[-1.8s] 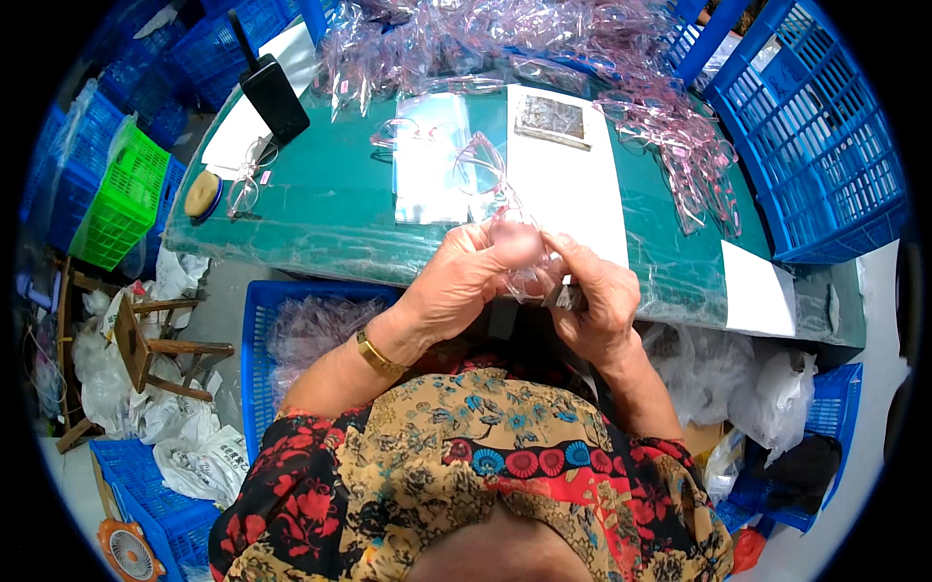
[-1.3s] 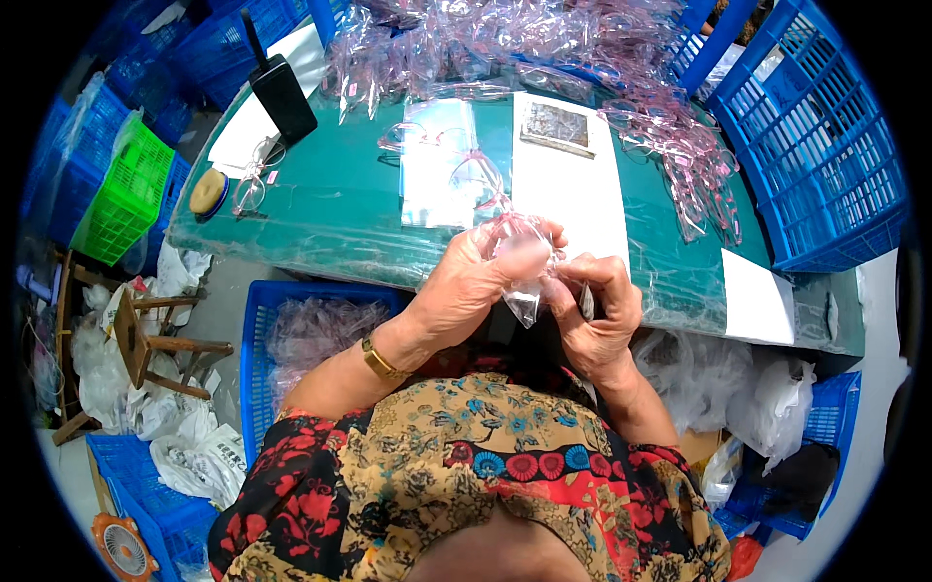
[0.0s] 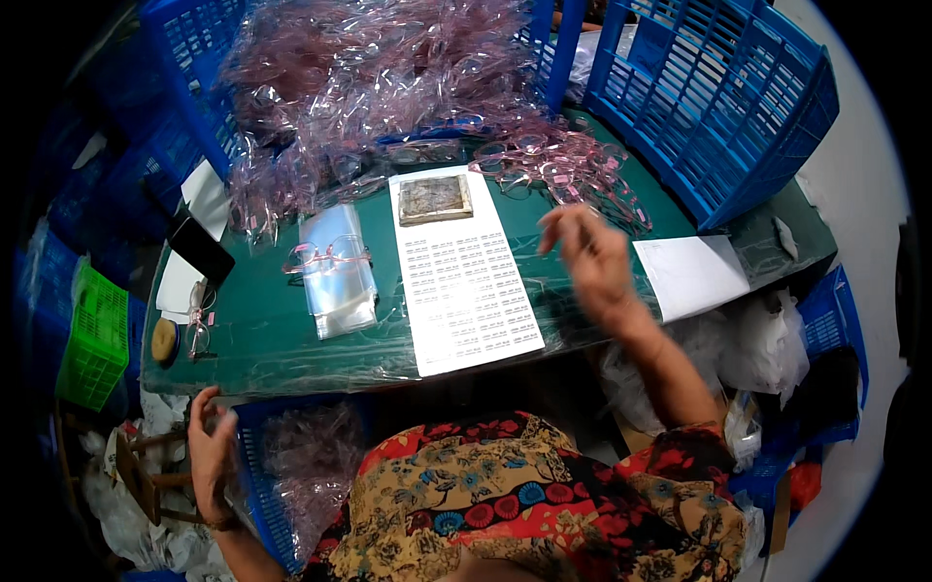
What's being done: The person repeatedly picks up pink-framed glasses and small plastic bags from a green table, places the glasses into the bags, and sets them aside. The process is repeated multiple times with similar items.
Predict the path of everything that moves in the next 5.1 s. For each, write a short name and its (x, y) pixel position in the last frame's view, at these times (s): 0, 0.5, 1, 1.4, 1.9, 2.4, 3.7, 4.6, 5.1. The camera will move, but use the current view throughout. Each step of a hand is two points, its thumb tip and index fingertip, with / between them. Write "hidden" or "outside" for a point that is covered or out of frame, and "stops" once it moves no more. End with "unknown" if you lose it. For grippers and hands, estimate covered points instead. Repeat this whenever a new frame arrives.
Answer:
pink-framed glasses: hidden hidden hidden (433, 144) (449, 333) (452, 326) (439, 316) stops
metal tweezers: hidden hidden hidden hidden (509, 208) (517, 223) (465, 320) stops
left hand: (233, 410)/(216, 391) (371, 215)/(370, 202) (469, 113)/(477, 102) (413, 131)/(425, 141) (408, 296)/(434, 328) (404, 295)/(432, 323) (410, 293)/(440, 307) (413, 295)/(441, 304) unknown
right hand: (566, 227)/(549, 229) (525, 147)/(513, 131) (505, 171)/(499, 158) (507, 171)/(505, 158) (511, 198)/(524, 209) (516, 218)/(532, 220) (437, 328)/(462, 321) (443, 327)/(470, 319) (442, 325)/(472, 318)

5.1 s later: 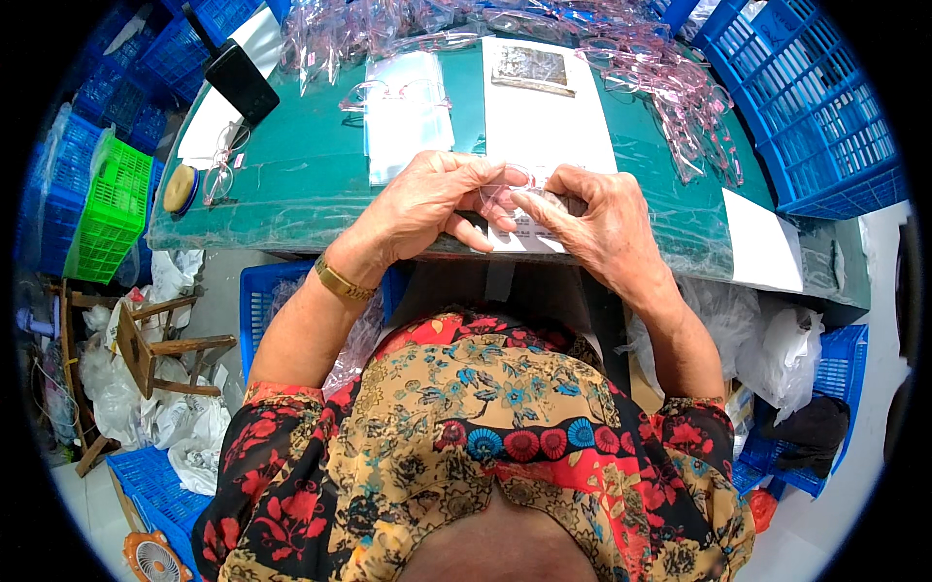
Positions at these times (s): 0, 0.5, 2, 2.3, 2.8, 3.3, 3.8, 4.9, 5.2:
pink-framed glasses: (527, 192) (525, 189) (529, 175) (530, 171) (530, 175) (535, 172) (580, 162) (530, 180) (511, 177)
small clear plastic bag: hidden hidden hidden (393, 123) (364, 133) (341, 138) (427, 124) (484, 195) (517, 206)
metal tweezers: (553, 202) (563, 188) (615, 166) (617, 168) (617, 170) (620, 168) (667, 230) (615, 243) (601, 247)
right hand: (523, 201)/(553, 204) (535, 188)/(566, 185) (587, 166)/(579, 169) (588, 166)/(580, 168) (588, 167)/(580, 170) (592, 165)/(584, 168) (636, 207)/(637, 195) (575, 225)/(582, 201) (565, 226)/(587, 171)

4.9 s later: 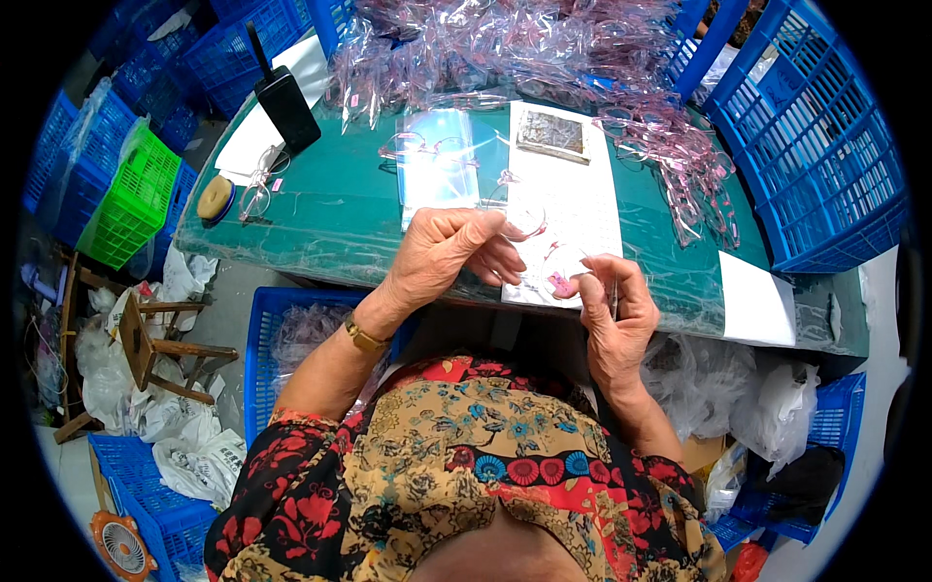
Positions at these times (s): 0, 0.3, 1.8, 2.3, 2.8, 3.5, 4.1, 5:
pink-framed glasses: (543, 240) (527, 236) (499, 264) (448, 285) hidden hidden hidden hidden
small clear plastic bag: (502, 250) (530, 262) (504, 283) (455, 295) hidden hidden hidden hidden
pink-framed glasses: hidden hidden hidden hidden hidden hidden (574, 53) (517, 239)
metal tweezers: (613, 300) (601, 302) (577, 321) (525, 330) (572, 293) (597, 177) stops
left hand: (492, 211)/(518, 232) (514, 220)/(541, 219) (451, 171)/(477, 181) (397, 174)/(413, 218) (250, 309)/(251, 316) (565, 96)/(572, 88) (578, 70)/(579, 58) (503, 241)/(505, 245)
right hand: (579, 282)/(587, 261) (571, 282)/(594, 235) (547, 307)/(537, 265) (491, 328)/(476, 283) (559, 304)/(532, 270) (597, 187)/(586, 171) (591, 184)/(588, 170) (604, 175)/(614, 185)

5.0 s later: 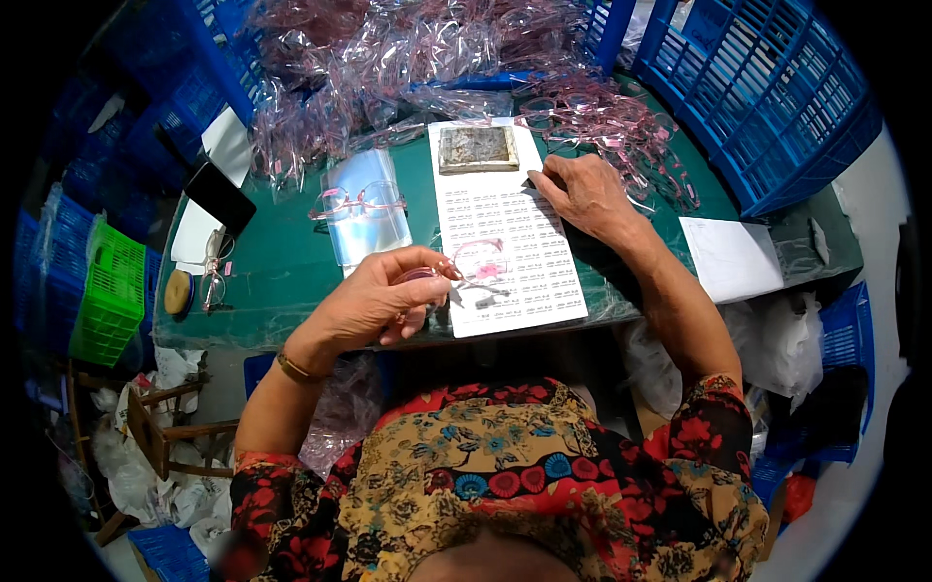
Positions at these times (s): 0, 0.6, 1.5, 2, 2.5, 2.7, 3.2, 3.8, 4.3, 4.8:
pink-framed glasses: (457, 271) (453, 287) (450, 283) (449, 283) (454, 283) (453, 280) (451, 279) (468, 241) stops
small clear plastic bag: hidden hidden hidden hidden hidden hidden hidden hidden (357, 220) (336, 240)
metal tweezers: (539, 180) (531, 192) (480, 287) (479, 287) (480, 287) (481, 286) (520, 257) (543, 226) (552, 221) (551, 227)
left hand: (442, 279)/(448, 279) (425, 254)/(449, 287) (425, 262)/(455, 285) (418, 254)/(457, 273) (421, 299)/(456, 278) (425, 302)/(455, 276) (425, 295)/(448, 282) (320, 223)/(323, 251) (343, 223)/(337, 250) (317, 228)/(321, 261)
right hand: (538, 175)/(552, 180) (522, 196)/(552, 191) (446, 300)/(482, 292) (446, 297)/(481, 288) (446, 298)/(482, 289) (447, 294)/(485, 284) (491, 266)/(493, 254) (516, 233)/(517, 241) stops

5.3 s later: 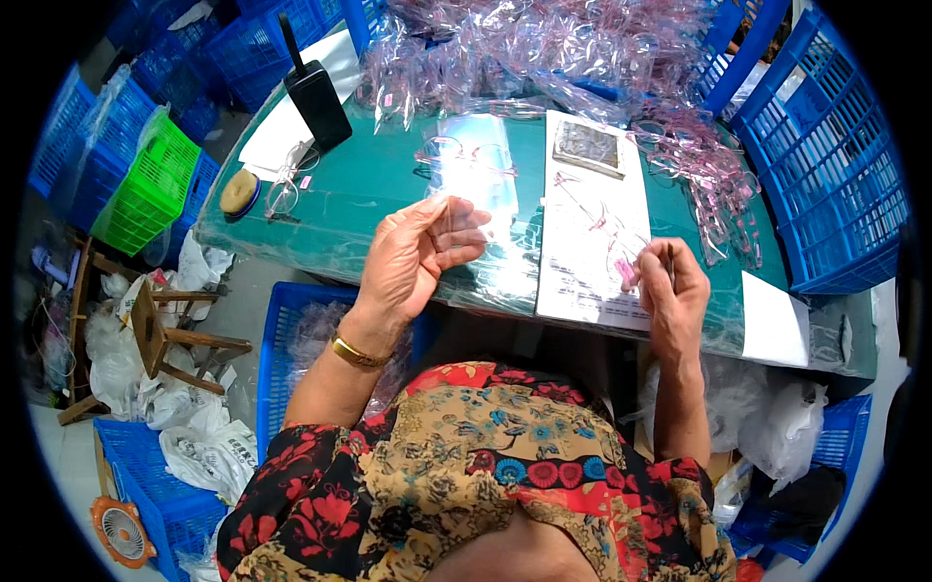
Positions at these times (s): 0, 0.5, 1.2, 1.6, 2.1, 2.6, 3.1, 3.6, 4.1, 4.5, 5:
pink-framed glasses: (601, 233) (563, 300) (556, 268) (555, 273) (529, 272) (521, 296) (454, 315) hidden hidden hidden hidden
small clear plastic bag: (473, 215) (501, 229) (529, 279) (527, 306) (536, 304) (529, 319) (462, 327) hidden hidden hidden hidden
metal tweezers: (667, 272) (622, 355) (613, 338) (613, 336) (591, 341) (594, 362) (539, 374) (534, 148) (476, 117) (567, 88) (718, 165)
stack of clear plastic bags: (473, 164) (473, 164) (473, 164) (473, 164) (473, 164) (473, 164) (473, 164) (473, 164) (474, 183) (474, 185) (496, 178)
left hand: (433, 196)/(464, 205) (466, 196)/(499, 197) (516, 237)/(542, 267) (535, 267)/(547, 280) (540, 257)/(564, 263) (465, 227)/(482, 206) (417, 217)/(435, 225) (344, 293)/(327, 272) (476, 257)/(474, 197) (460, 255)/(456, 205) (481, 225)/(486, 173)
right hand: (644, 256)/(641, 259) (588, 338)/(609, 329) (580, 318)/(613, 274) (586, 318)/(610, 274) (548, 333)/(590, 280) (564, 351)/(554, 314) (506, 377)/(488, 336) (524, 139)/(504, 129) (480, 125)/(470, 117) (557, 82)/(542, 75) (714, 151)/(701, 146)

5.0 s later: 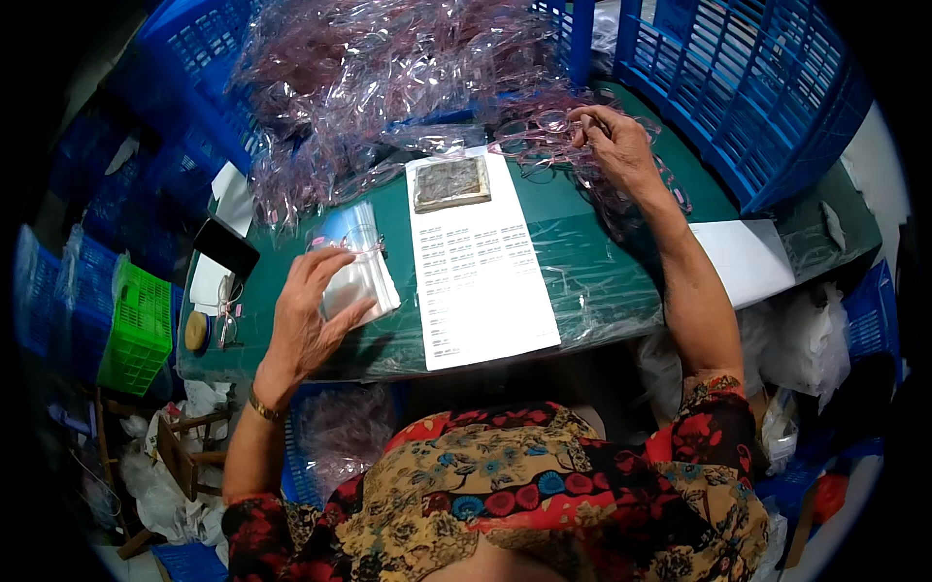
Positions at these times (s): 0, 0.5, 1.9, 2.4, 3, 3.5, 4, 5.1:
pink-framed glasses: (527, 143) (540, 132) (438, 327) (423, 329) (428, 324) (426, 325) (425, 325) (439, 322)
metal tweezers: (597, 128) (603, 127) (488, 220) (449, 320) (458, 329) (462, 327) (457, 325) (500, 270)
left hand: (367, 304)/(352, 258) (517, 139)/(519, 125) (403, 304)/(440, 328) (403, 301)/(437, 328) (406, 301)/(437, 321) (404, 303)/(434, 329) (404, 302)/(432, 328) (412, 348)/(443, 326)
right hand: (585, 117)/(573, 118) (587, 117)/(583, 125) (474, 226)/(498, 213) (413, 337)/(445, 330) (428, 340)/(458, 326) (427, 339)/(454, 326) (427, 336)/(443, 318) (467, 282)/(488, 260)

